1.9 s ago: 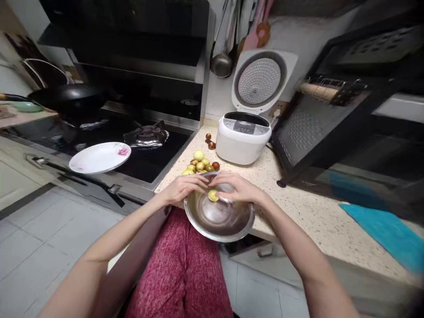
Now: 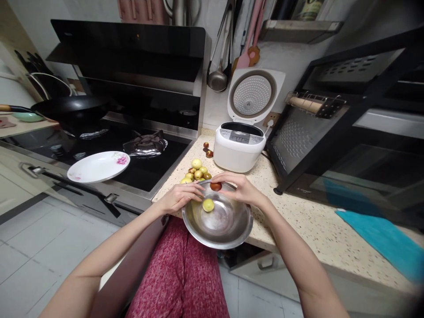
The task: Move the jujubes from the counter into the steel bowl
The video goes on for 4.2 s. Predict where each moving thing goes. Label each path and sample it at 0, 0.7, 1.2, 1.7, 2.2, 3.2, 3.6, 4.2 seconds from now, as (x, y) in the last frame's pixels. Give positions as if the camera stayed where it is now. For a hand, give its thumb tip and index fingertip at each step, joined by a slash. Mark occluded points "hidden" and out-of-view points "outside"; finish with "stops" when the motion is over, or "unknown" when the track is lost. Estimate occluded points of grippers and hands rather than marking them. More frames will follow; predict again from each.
dark red jujube: (216, 185) (214, 199) stops
brown mottled jujube: (209, 154) (209, 154) (209, 154) (207, 154) (206, 155) hidden hidden (226, 213)
left hand: (190, 200)/(204, 204) (190, 201)/(205, 203) (187, 177)/(196, 173) (188, 186)/(201, 179) (187, 182)/(200, 177) (190, 193)/(203, 188) (192, 199)/(203, 198) (194, 200)/(203, 200)
right hand: (218, 193)/(211, 184) (215, 204)/(207, 201) (214, 194)/(209, 190) (210, 160)/(203, 158) (207, 157)/(205, 153) (223, 186)/(209, 176) (231, 211)/(220, 209) (224, 200)/(218, 198)

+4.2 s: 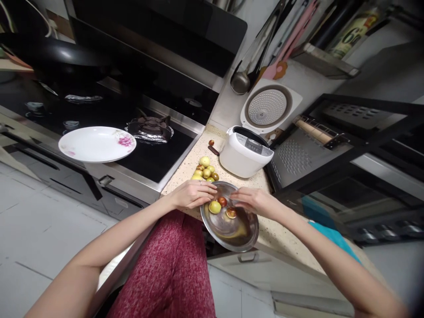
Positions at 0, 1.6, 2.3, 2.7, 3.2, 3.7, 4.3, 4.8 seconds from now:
red jujube with yellow end: (211, 143) (207, 137) (226, 171) (233, 191) (225, 220) stops
left hand: (210, 200)/(216, 200) (212, 201)/(216, 200) (209, 199)/(215, 200) (208, 199)/(216, 201) (208, 198)/(215, 200) (209, 197)/(218, 198) (206, 176)/(210, 171) (207, 174)/(205, 165)
right hand: (234, 204)/(227, 200) (198, 147)/(198, 141) (226, 176)/(219, 165) (234, 201)/(231, 190) (230, 229)/(220, 224) (230, 229)/(221, 226) (232, 209)/(226, 208) (230, 209)/(225, 209)

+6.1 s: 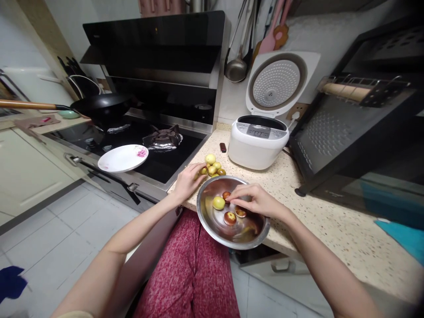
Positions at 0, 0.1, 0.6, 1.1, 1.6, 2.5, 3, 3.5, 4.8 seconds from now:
large yellow speckled jujube: (203, 170) (203, 169) (210, 178) (222, 213) (221, 217) hidden hidden (214, 222) (214, 222)
green-brown jujube: (221, 172) (221, 172) (221, 172) (221, 172) (221, 172) (221, 172) (221, 172) (222, 173) (228, 208)
left hand: (206, 175)/(208, 166) (207, 174)/(207, 164) (214, 188)/(214, 172) (224, 223)/(227, 209) (222, 227)/(229, 214) (217, 242)/(231, 240) (212, 259)/(225, 239) (207, 246)/(222, 224) (201, 228)/(221, 217)
right hand: (230, 203)/(225, 203) (231, 202)/(225, 201) (232, 196)/(224, 192) (234, 195)/(227, 193) (233, 193)/(226, 193) (238, 181)/(233, 182) (227, 170)/(223, 167) (221, 179)/(216, 170) (233, 216)/(220, 208)

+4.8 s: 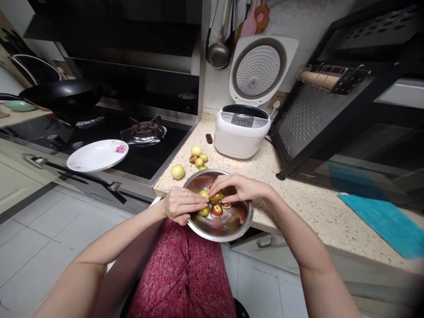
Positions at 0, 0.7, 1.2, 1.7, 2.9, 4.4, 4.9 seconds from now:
small green jujube: (203, 168) (203, 168) (203, 168) (203, 168) (217, 154) (219, 186) (219, 186)
left hand: (190, 220)/(209, 207) (190, 219)/(209, 207) (190, 217)/(209, 206) (189, 220)/(208, 209) (199, 248)/(210, 218) unknown
right hand: (221, 205)/(208, 199) (219, 206)/(208, 200) (216, 179)/(212, 177) (216, 168)/(214, 168) (218, 160)/(214, 151) (218, 172)/(213, 170) (204, 160)/(197, 158)

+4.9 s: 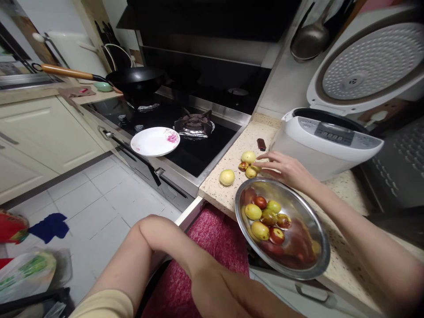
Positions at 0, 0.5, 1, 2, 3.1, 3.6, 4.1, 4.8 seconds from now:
small yellow jujube: (251, 172) (251, 172) (263, 170) (280, 200) (277, 206) stops
red and yellow patchy jujube: (243, 166) (243, 166) (243, 166) (243, 166) (243, 166) (243, 166) (242, 167) (234, 167)
right hand: (262, 171)/(252, 167) (256, 172)/(243, 167) (269, 174)/(258, 167) (281, 205)/(271, 195) (278, 208)/(267, 205) stops

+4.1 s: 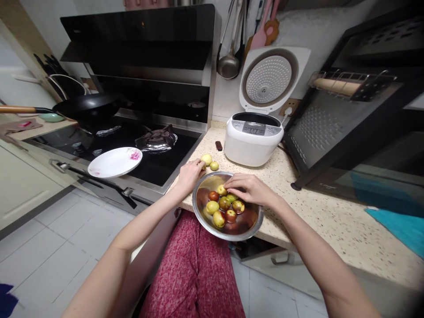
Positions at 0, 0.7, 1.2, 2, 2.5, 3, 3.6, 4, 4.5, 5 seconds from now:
red and yellow patchy jujube: (203, 168) (196, 169) (200, 167) (212, 186) (216, 190) stops
pale yellow-green jujube: (214, 166) (214, 166) (214, 166) (214, 166) (214, 166) (214, 166) (214, 166) (218, 166) (231, 180) (222, 207)
left hand: (205, 170)/(203, 169) (198, 173)/(197, 171) (201, 171)/(203, 163) (207, 182)/(212, 183) (202, 188)/(215, 192) (200, 190)/(216, 191) (199, 191)/(214, 193) stops
right hand: (228, 190)/(222, 191) (229, 190)/(222, 192) (228, 190)/(223, 192) (228, 190)/(224, 192) (229, 188)/(223, 191) (231, 179)/(223, 179) (213, 168)/(213, 165) (216, 170)/(215, 165) (233, 185)/(229, 176) (227, 214)/(218, 207)

